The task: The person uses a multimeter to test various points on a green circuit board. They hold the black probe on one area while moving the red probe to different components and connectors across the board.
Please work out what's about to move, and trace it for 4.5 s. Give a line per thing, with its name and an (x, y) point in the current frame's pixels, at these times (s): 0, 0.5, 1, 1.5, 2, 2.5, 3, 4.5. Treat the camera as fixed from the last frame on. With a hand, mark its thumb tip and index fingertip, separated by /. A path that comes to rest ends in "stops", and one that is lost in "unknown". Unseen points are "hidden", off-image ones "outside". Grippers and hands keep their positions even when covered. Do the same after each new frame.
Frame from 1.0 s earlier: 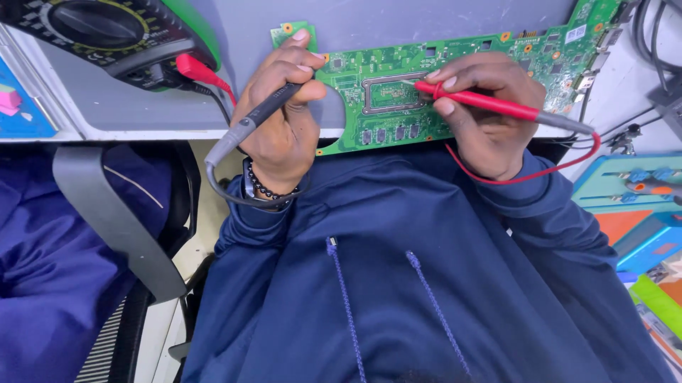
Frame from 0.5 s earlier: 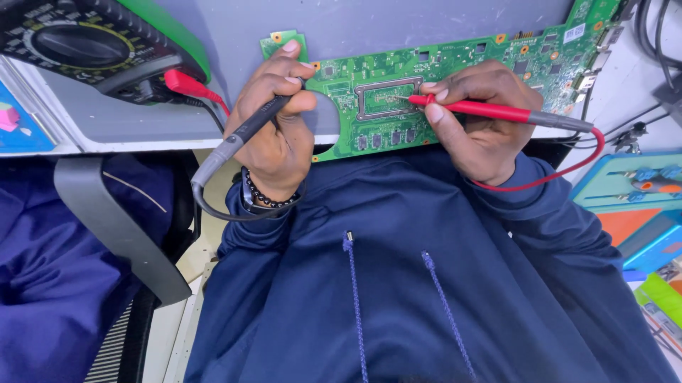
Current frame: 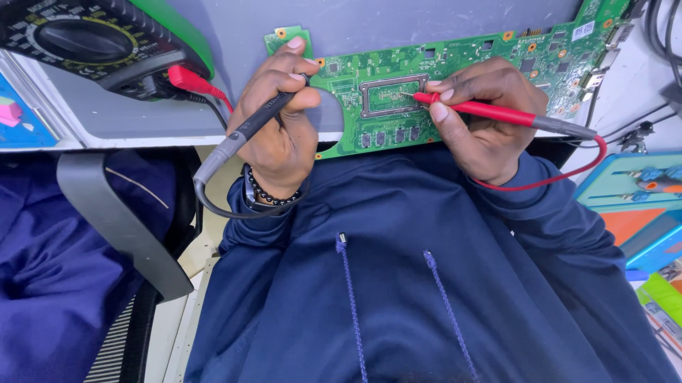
red multimeter probe: (499, 114) (496, 119) (498, 121) (499, 121) (501, 121) (575, 97) (551, 127) (465, 163)
right hand: (435, 100)/(452, 98) (434, 102)/(450, 101) (435, 105)/(452, 102) (431, 102)/(449, 104) (433, 103)/(453, 101) (525, 108)/(542, 93) (481, 124)/(492, 113) (412, 146)/(427, 144)

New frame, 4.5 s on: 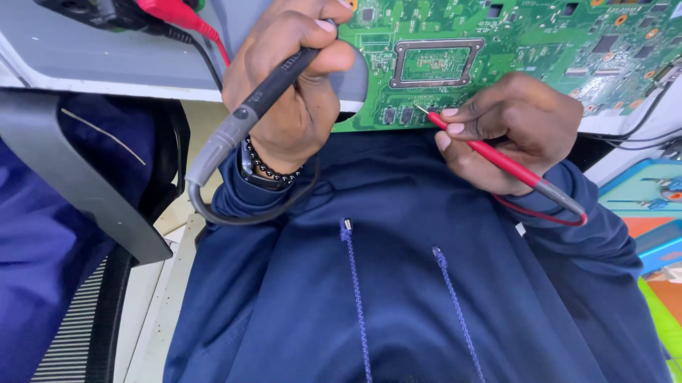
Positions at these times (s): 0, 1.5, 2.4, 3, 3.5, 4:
left hand: (332, 51)/(323, 39) (336, 51)/(315, 28) stops

